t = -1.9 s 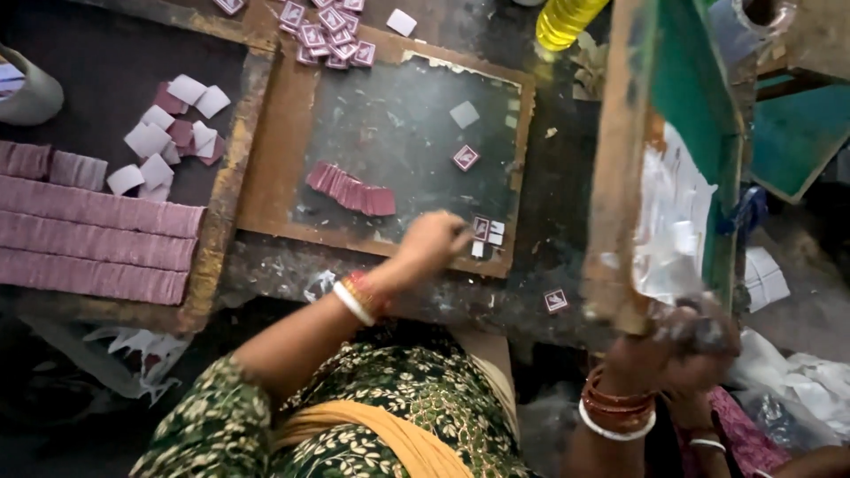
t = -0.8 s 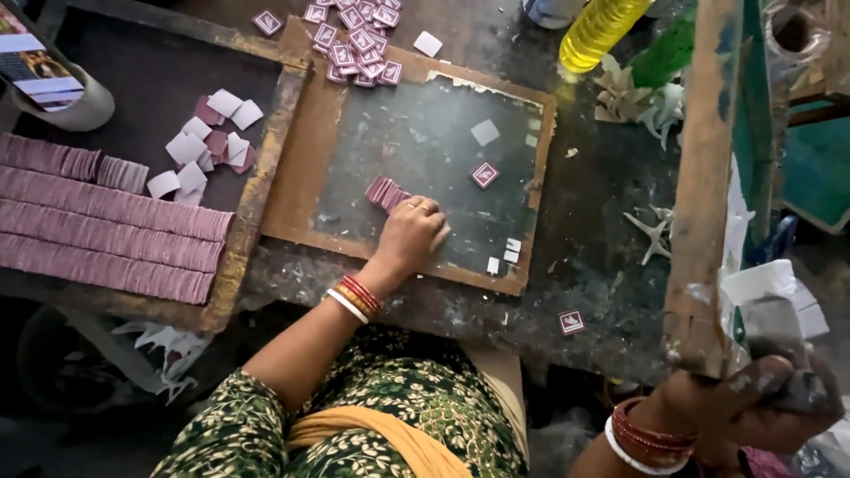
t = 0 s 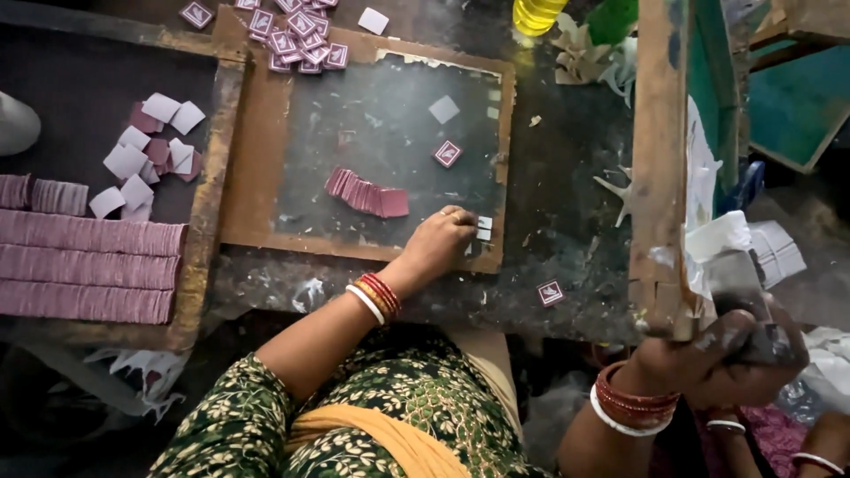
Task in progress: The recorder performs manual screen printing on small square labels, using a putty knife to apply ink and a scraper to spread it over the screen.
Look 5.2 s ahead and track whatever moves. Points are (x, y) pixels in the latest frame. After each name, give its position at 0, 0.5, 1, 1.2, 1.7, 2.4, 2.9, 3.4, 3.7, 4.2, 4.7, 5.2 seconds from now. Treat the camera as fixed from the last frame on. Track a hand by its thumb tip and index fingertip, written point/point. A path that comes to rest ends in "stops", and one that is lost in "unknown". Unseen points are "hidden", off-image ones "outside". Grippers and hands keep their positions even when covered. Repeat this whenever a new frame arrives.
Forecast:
wooden printing screen with green mesh: (684, 159) (678, 154) (640, 150) (575, 172) (576, 171) (680, 147) (745, 124) (743, 152) (739, 201) (691, 203) (569, 172) (560, 173)
ink-covered scraper: (728, 263) (718, 251) (637, 254) (493, 264) (466, 243) (724, 252) (792, 267) (802, 266) (790, 313) (743, 307) (479, 256) (449, 234)
fanned stack of blank maroon labels: (367, 195) (367, 195) (367, 195) (367, 195) (367, 195) (367, 195) (345, 189) (339, 200) stops
small square maroon label: hidden hidden hidden hidden hidden hidden hidden (414, 207) (455, 235) (460, 238) hidden hidden
left hand: (464, 240)/(475, 234) (464, 233)/(470, 225) (467, 293)/(469, 286) (437, 286)/(419, 282) (418, 293)/(402, 272) (444, 204)/(441, 201) (397, 214)/(390, 212) (414, 221)/(416, 215) (451, 249)/(460, 239) (457, 262)/(463, 251) (428, 282)/(406, 276) (407, 296)/(388, 274)
right hand: (745, 319)/(771, 303) (736, 304)/(759, 295) (639, 289)/(644, 283) (504, 265)/(507, 248) (467, 265)/(453, 251) (736, 315)/(757, 301) (803, 338)/(824, 324) (797, 342)/(838, 343) (729, 359)/(775, 374) (706, 356)/(751, 358) (495, 267)/(492, 249) (450, 255)/(432, 239)

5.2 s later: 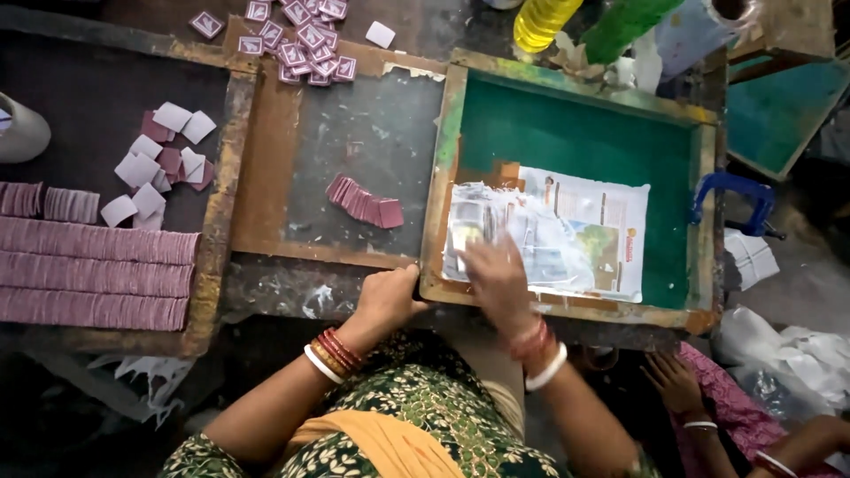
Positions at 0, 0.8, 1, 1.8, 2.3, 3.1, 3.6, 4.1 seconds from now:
wooden printing screen with green mesh: (574, 190) (663, 176) (679, 185) (690, 182) (685, 184) (643, 182) (569, 194) (569, 190)
ink-covered scraper: (471, 246) (697, 278) (724, 287) (735, 284) (726, 278) (630, 283) (508, 265) (471, 197)
small square maroon label: hidden hidden hidden hidden (445, 236) (473, 237) hidden hidden
left hand: (427, 306)/(409, 284) (459, 224)/(456, 221) (423, 168)/(417, 175) (400, 187)/(390, 176) (438, 247)/(446, 243) (476, 291)/(478, 290) (433, 308)/(413, 287) (431, 308)/(413, 290)
right hand: (471, 266)/(456, 250) (708, 327)/(725, 317) (735, 332)/(752, 326) (752, 339)/(763, 324) (746, 329)/(760, 320) (618, 304)/(634, 287) (511, 280)/(503, 261) (478, 207)/(471, 193)

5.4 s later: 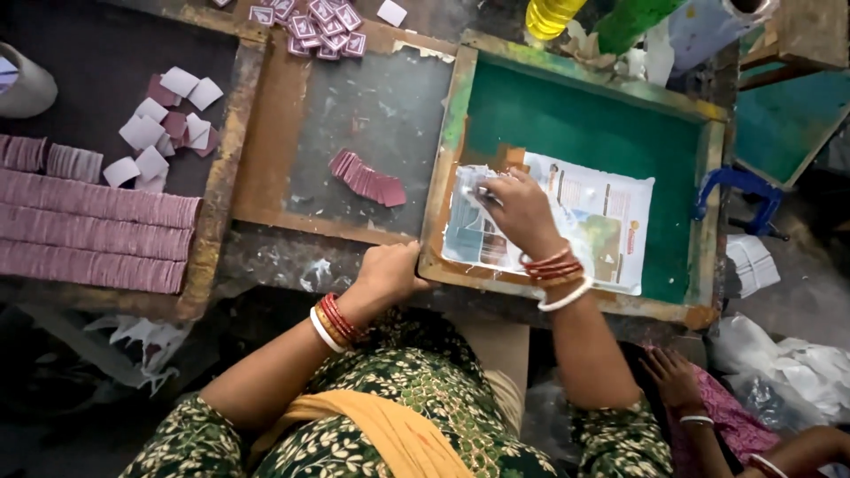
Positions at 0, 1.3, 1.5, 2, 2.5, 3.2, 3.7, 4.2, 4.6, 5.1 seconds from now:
wooden printing screen with green mesh: (574, 179) (705, 165) (709, 176) (705, 181) (696, 173) (586, 182) (634, 156) (711, 159) (703, 157) (697, 163)
ink-covered scraper: (481, 194) (740, 272) (750, 281) (733, 276) (718, 272) (477, 201) (610, 264) (770, 265) (758, 262) (743, 257)
fanned stack of blank maroon labels: (367, 181) (367, 181) (356, 179) (362, 180) (362, 180) (362, 180) (362, 180) (362, 180) (343, 168) (361, 178)
small square maroon label: hidden hidden hidden (475, 217) (479, 221) (476, 221) (473, 220) (426, 89) hidden hidden
left hand: (432, 285)/(412, 259) (411, 152)/(394, 154) (410, 207)/(399, 201) (467, 227)/(475, 220) (474, 242)/(483, 237) (426, 287)/(411, 268) (471, 287)/(476, 261) (415, 128)/(406, 122) (402, 198)/(397, 193) (469, 234)/(481, 225)
right hand: (480, 203)/(481, 195) (751, 320)/(766, 312) (767, 326)/(779, 318) (760, 320)/(770, 313) (729, 310)/(736, 306) (478, 222)/(467, 208) (595, 283)/(608, 274) (769, 320)/(792, 305) (759, 316)/(772, 303) (746, 314)/(767, 303)

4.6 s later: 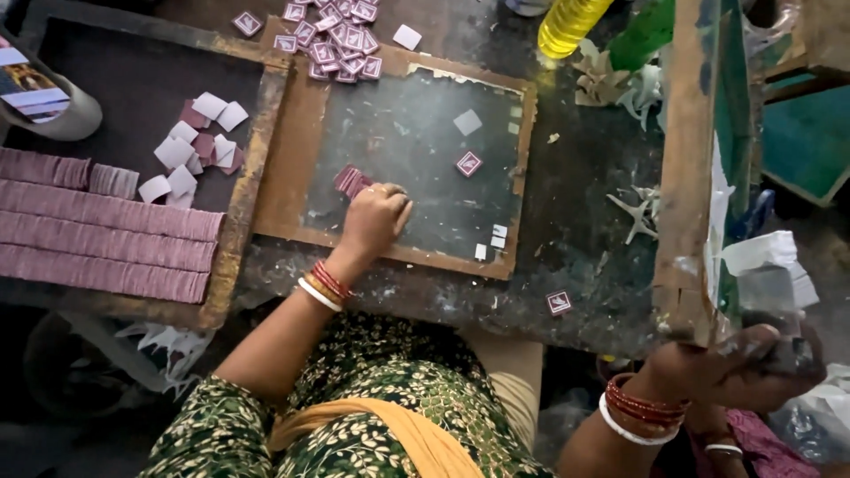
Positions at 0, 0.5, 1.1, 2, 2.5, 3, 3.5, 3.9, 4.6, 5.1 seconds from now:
wooden printing screen with green mesh: (707, 173) (702, 179) (596, 189) (651, 165) (698, 173) (694, 169) (693, 181) (621, 168) (588, 190) (683, 164)
ink-covered scraper: (766, 279) (751, 273) (512, 260) (645, 269) (737, 272) (731, 271) (726, 273) (572, 268) (482, 266) (711, 269)
small square maroon label: hidden (485, 231) (485, 231) (485, 230) (401, 74) hidden hidden hidden hidden hidden
small square maroon label: hidden hidden hidden hidden hidden (440, 230) (485, 232) stops
left hand: (413, 213)/(408, 208) (479, 248)/(491, 239) (461, 293)/(452, 285) (478, 264)/(487, 250) (399, 139)/(392, 140) (434, 240)/(443, 232) (479, 248)/(485, 243) (469, 277)/(477, 278) (440, 293)/(427, 276) (482, 219)/(477, 214)
right hand: (768, 334)/(783, 320) (755, 332)/(779, 321) (525, 267)/(527, 251) (637, 300)/(652, 290) (742, 319)/(766, 313) (740, 320)/(763, 313) (741, 319)/(761, 310) (576, 284)/(582, 274) (485, 287)/(473, 267) (719, 311)/(741, 302)

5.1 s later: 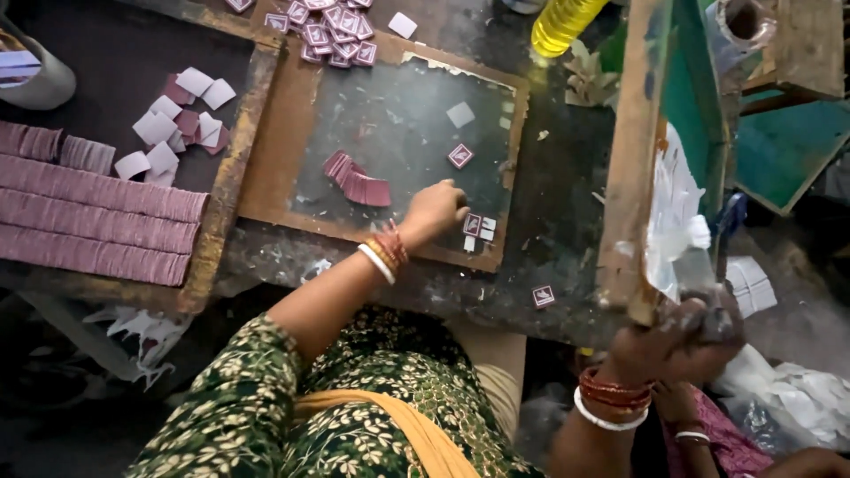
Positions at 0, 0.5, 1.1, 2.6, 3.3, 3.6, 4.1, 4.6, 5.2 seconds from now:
wooden printing screen with green mesh: (667, 159) (674, 159) (669, 169) (566, 186) (596, 162) (655, 166) (666, 157) (672, 166) (669, 174)
ink-covered scraper: (691, 263) (716, 267) (699, 266) (478, 228) (561, 269) (674, 263) (709, 269) (722, 272) (711, 267)
fanned stack of blank maroon labels: (356, 182) (334, 170) (349, 184) (349, 184) (349, 184) (349, 184) (349, 184) (370, 175) (376, 186)
small square maroon label: hidden hidden hidden hidden hidden hidden hidden (411, 205) (468, 226)
left hand: (465, 211)/(460, 206) (385, 203)/(378, 195) (464, 243)/(468, 233) (425, 289)/(402, 271) (456, 291)/(456, 269) (460, 207)/(455, 203) (368, 178)/(355, 151) (414, 213)/(409, 201) (464, 245)/(474, 233)
right hand: (698, 304)/(718, 295) (726, 314)/(740, 303) (714, 313)/(732, 303) (480, 232)/(478, 221) (552, 280)/(565, 272) (674, 299)/(699, 291) (717, 311)/(735, 305) (728, 318)/(752, 310) (722, 313)/(737, 310)

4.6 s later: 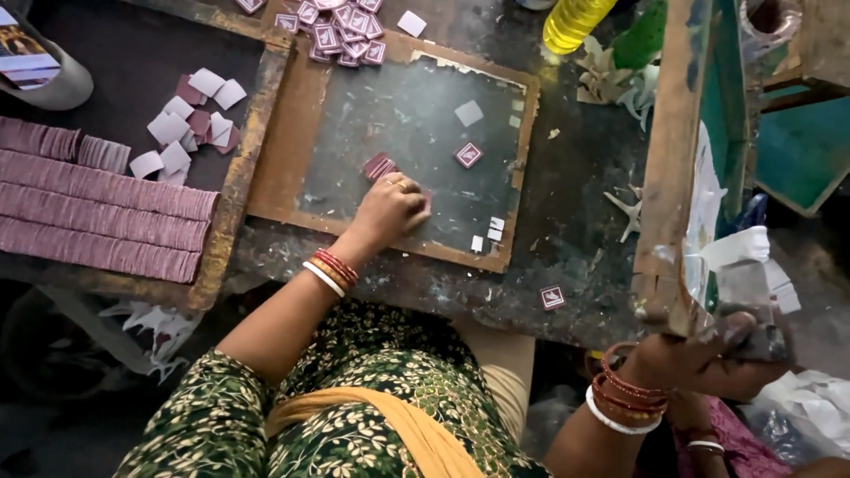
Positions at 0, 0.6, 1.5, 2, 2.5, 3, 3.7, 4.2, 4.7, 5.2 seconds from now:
wooden printing screen with green mesh: (691, 166) (688, 174) (588, 190) (592, 182) (677, 150) (696, 156) (693, 166) (587, 181) (579, 186) (671, 144)
ink-covered scraper: (741, 275) (730, 270) (492, 195) (508, 261) (701, 261) (731, 274) (722, 270) (499, 245) (472, 252) (694, 254)
small square maroon label: (424, 203) (480, 225) hidden hidden (476, 217) hidden hidden hidden hidden hidden
small square maroon label: hidden hidden hidden hidden hidden (419, 198) (484, 225) stops
left hand: (427, 210)/(421, 199) (476, 244)/(486, 232) (436, 291)/(415, 272) (445, 298)/(439, 283) (472, 190)/(462, 184) (423, 210)/(417, 205) (478, 238)/(484, 236) (450, 274)/(435, 263) (428, 281)/(413, 269) (477, 214)/(475, 211)
right hand: (746, 322)/(772, 315) (740, 317)/(756, 315) (501, 207)/(498, 195) (505, 279)/(506, 262) (708, 302)/(726, 298) (740, 319)/(750, 315) (733, 314)/(754, 310) (512, 253)/(513, 236) (474, 267)/(462, 250) (683, 301)/(702, 290)

